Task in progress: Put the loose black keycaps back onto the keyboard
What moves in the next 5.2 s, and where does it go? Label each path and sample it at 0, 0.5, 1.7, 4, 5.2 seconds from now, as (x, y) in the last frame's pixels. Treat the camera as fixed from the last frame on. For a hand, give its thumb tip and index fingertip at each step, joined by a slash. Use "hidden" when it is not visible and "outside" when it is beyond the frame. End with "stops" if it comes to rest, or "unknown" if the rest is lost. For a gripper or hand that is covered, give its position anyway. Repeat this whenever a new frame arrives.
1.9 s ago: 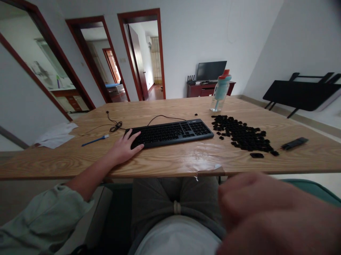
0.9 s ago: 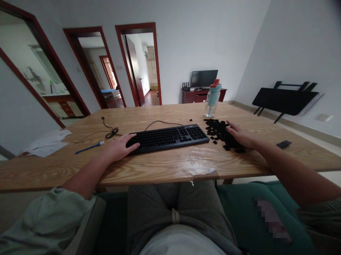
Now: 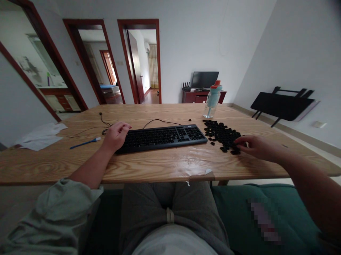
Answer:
long black spacebar keycap: hidden hidden hidden (204, 117) (146, 143)
left hand: (128, 126)/(130, 130) (125, 126)/(127, 130) (133, 129)/(134, 133) (131, 128)/(133, 133) (137, 146)/(140, 143)
right hand: (238, 146)/(235, 145) (251, 149)/(247, 148) (231, 138)/(225, 139) (202, 117)/(204, 115) (156, 145)/(153, 143)

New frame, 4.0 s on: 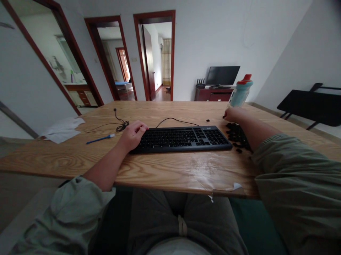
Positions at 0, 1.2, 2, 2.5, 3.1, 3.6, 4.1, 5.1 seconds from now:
long black spacebar keycap: (224, 117) (157, 144) (164, 146) (162, 141) (161, 141) (160, 142) (161, 143) (165, 144)
left hand: (145, 126)/(146, 131) (151, 146)/(153, 142) (157, 154)/(160, 144) (155, 142)/(157, 138) (154, 142)/(155, 140) (154, 141)/(155, 140) (154, 141)/(156, 140) (161, 146)/(166, 141)
right hand: (222, 116)/(225, 115) (171, 146)/(167, 144) (170, 149)/(171, 146) (171, 142)/(169, 140) (171, 141)/(167, 140) (171, 141)/(168, 140) (171, 142)/(168, 141) (200, 118)/(196, 116)

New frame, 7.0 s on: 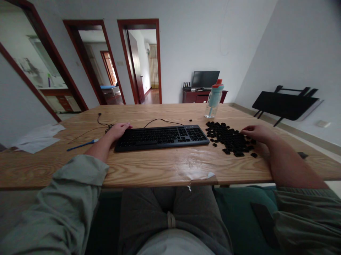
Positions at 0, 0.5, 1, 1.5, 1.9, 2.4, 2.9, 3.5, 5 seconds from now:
small black keycap: (243, 133) (233, 118) (178, 126) (174, 126) (174, 126) (176, 126) (176, 126) (177, 125) (184, 127)
left hand: (129, 124)/(131, 128) (134, 120)/(135, 122) (176, 130)/(179, 123) (174, 130)/(173, 125) (174, 131)/(174, 126) (174, 129)/(177, 122) (177, 131)/(177, 126) (174, 128)/(177, 120) (165, 127)/(166, 125)
right hand: (241, 133)/(242, 134) (233, 116)/(231, 117) (179, 125)/(178, 127) (182, 121)/(179, 121) (179, 125)/(178, 123) (180, 128)/(178, 127) (180, 129)/(178, 127) (179, 131)/(176, 122) (185, 129)/(182, 128)

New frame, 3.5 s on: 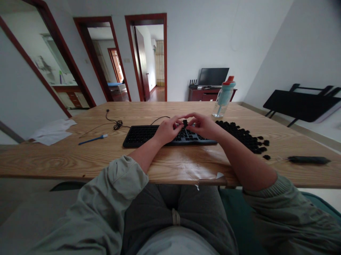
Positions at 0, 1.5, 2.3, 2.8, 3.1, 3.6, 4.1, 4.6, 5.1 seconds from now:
small black keycap: (185, 123) (191, 126) (189, 128) stops
left hand: (182, 126)/(186, 117) (173, 125)/(174, 123) (157, 122)/(158, 120) (158, 123)/(159, 122) (158, 123)/(159, 122) (158, 124)/(159, 122) (158, 125)/(159, 123) stops
right hand: (187, 129)/(184, 120) (192, 128)/(189, 126) (189, 130)/(188, 127) (190, 134)/(187, 128) (191, 132)/(188, 126) (191, 134)/(187, 130) stops

